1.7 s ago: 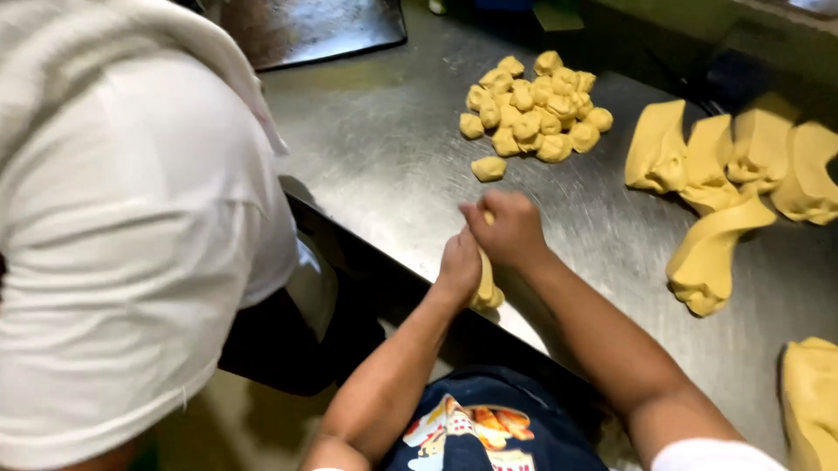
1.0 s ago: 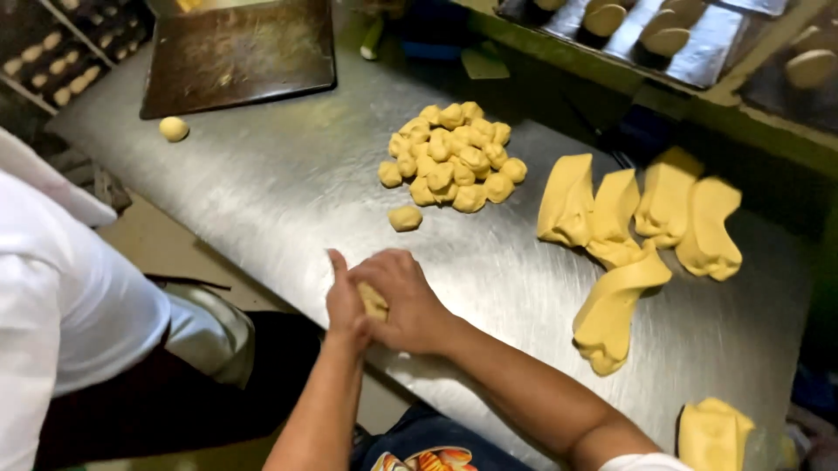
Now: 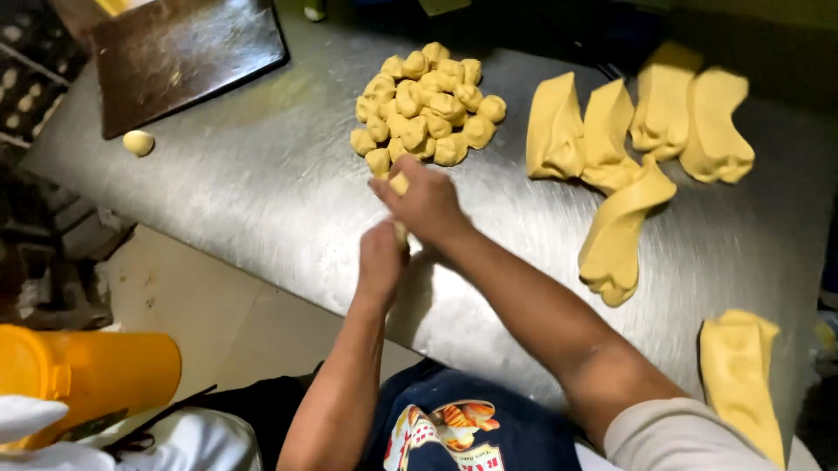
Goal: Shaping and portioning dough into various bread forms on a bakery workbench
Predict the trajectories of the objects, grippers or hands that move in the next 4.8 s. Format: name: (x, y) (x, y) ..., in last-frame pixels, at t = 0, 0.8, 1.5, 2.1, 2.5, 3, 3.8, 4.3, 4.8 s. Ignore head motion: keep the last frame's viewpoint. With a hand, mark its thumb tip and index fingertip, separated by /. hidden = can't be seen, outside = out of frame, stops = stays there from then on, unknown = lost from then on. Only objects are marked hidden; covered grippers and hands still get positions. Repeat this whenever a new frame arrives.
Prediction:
short yellow dough roll: (401, 235) (413, 286) hidden hidden hidden hidden hidden hidden hidden
thick yellow dough strip: (555, 128) (468, 190) (467, 252) (473, 260) (467, 299) (447, 286) (421, 318) (433, 297) (423, 300)
left hand: (412, 243)/(423, 257) (458, 322)/(416, 271) (469, 251)/(460, 240) (454, 281)/(459, 240) (487, 352)/(481, 289) (517, 263)/(512, 258) (412, 273)/(425, 276) (388, 256)/(408, 242) (490, 341)/(491, 324)
right hand: (369, 197)/(386, 183) (469, 192)/(488, 169) (470, 216)/(464, 207) (486, 270)/(504, 221) (506, 336)/(509, 306) (519, 203)/(530, 144) (392, 263)/(410, 259) (402, 265)/(415, 261) (428, 215)/(447, 180)

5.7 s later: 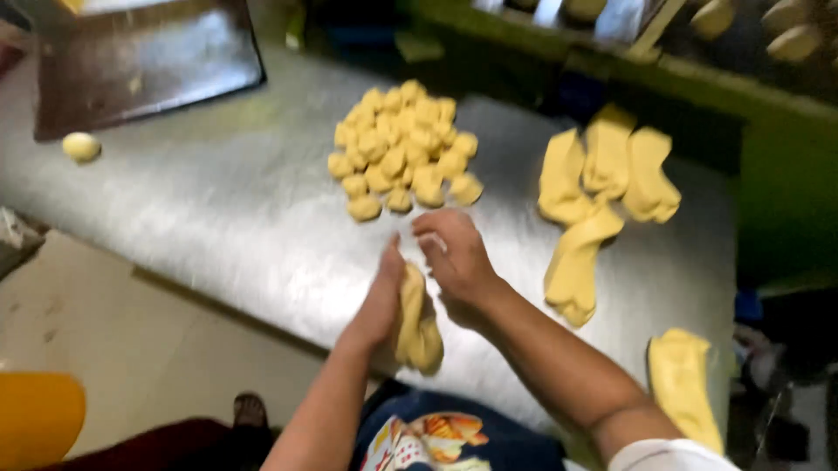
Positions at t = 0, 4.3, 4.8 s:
thick yellow dough strip: (416, 321) hidden (308, 293)
left hand: (405, 252)/(410, 242) (401, 361)/(394, 368) (311, 274)/(339, 273)
right hand: (410, 248)/(413, 238) (332, 247)/(352, 204) (275, 302)/(279, 264)

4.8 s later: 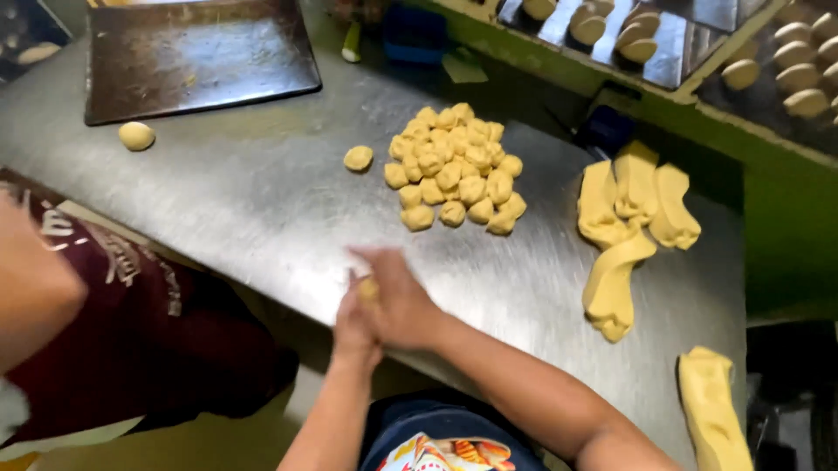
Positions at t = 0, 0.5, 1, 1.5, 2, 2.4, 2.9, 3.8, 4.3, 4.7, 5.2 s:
thick yellow dough strip: (368, 290) (518, 369) (346, 273) (380, 252) (412, 233) (364, 295) hidden hidden hidden hidden hidden
twisted yellow dough strip: (613, 283) (613, 283) (613, 283) (613, 283) (613, 283) (613, 283) (613, 283) (566, 277) (500, 341) (495, 305) (505, 294)
left hand: (364, 273)/(389, 274) (505, 330)/(504, 341) (336, 249)/(364, 259) (490, 344)/(512, 342) (378, 250)/(396, 249) (366, 290)/(382, 305) (434, 327)/(426, 351) (435, 328)/(410, 304) (462, 371)/(454, 315) (499, 303)/(482, 297) (499, 280)/(486, 276)
right hand: (354, 294)/(354, 258) (389, 212)/(408, 172) (328, 281)/(336, 254) (421, 182)/(448, 171) (394, 240)/(407, 231) (337, 290)/(352, 280) (477, 219)/(524, 168) (565, 283)/(574, 274) (577, 357)/(591, 351) (498, 256)/(495, 257) (524, 232)/(529, 222)

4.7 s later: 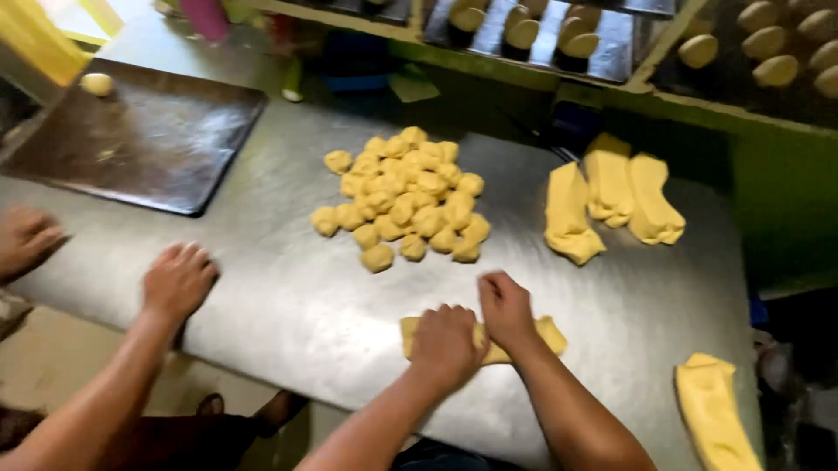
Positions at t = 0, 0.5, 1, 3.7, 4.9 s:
twisted yellow dough strip: (484, 340) (494, 326) (506, 385) (396, 388) (413, 379)
left hand: (488, 338)/(470, 332) (485, 313)/(471, 310) (470, 403)/(473, 341) (358, 327)/(363, 302) (358, 330)/(388, 298)
right hand: (482, 286)/(480, 286) (507, 255)/(512, 244) (544, 443)/(565, 400) (380, 337)/(382, 325) (644, 224)/(566, 212)

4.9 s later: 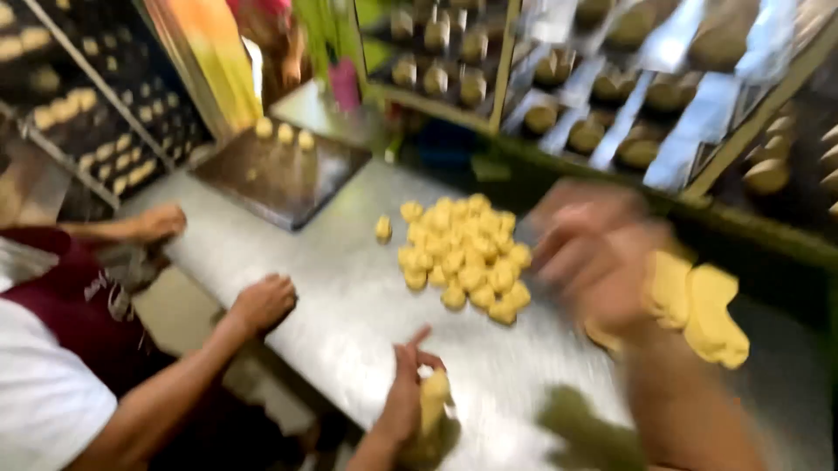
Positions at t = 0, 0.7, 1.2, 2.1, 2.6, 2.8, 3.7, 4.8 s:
twisted yellow dough strip: (431, 408) (410, 412) (383, 429) (391, 423) (343, 444) (394, 397) (351, 392) (393, 432)
left hand: (395, 346)/(427, 331) (399, 378)/(412, 386) (400, 371)/(407, 383) (383, 366)/(405, 369) (322, 364)/(351, 342) (384, 349)/(409, 353) (368, 347)/(358, 327) (382, 376)/(377, 357)
right hand: (641, 275)/(578, 256) (389, 339)/(393, 344) (358, 423)/(368, 374) (366, 372)/(371, 354) (337, 394)/(351, 368) (350, 371)/(367, 326) (320, 387)/(323, 359) (302, 89)/(345, 81)

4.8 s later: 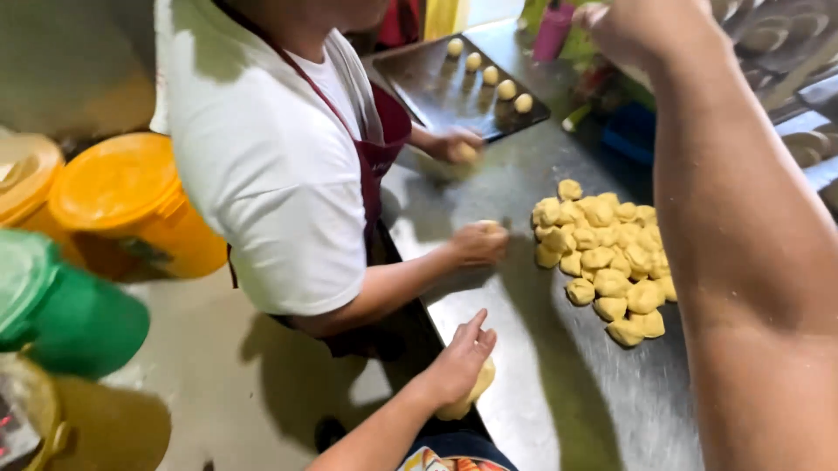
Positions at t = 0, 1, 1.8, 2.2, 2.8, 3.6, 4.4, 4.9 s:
twisted yellow dough strip: (471, 387) hidden (516, 349) (520, 353) (501, 389) hidden hidden hidden
creased yellow dough strip: (756, 399) (756, 399) (756, 399) (756, 399) (756, 399) (729, 393) (567, 468) (607, 414)
left hand: (488, 335)/(480, 314) (492, 459)/(473, 461) (516, 314)/(529, 317) (517, 349)/(516, 361) (513, 397)/(526, 391) (547, 390)/(545, 352) (510, 461)/(553, 428) (608, 375)/(593, 370)
right hand: (574, 23)/(619, 30) (512, 298)/(544, 308) (513, 374)/(520, 316) (517, 319)/(536, 324) (561, 361)/(567, 343) (737, 337)/(765, 336) outside (628, 356)/(634, 343)

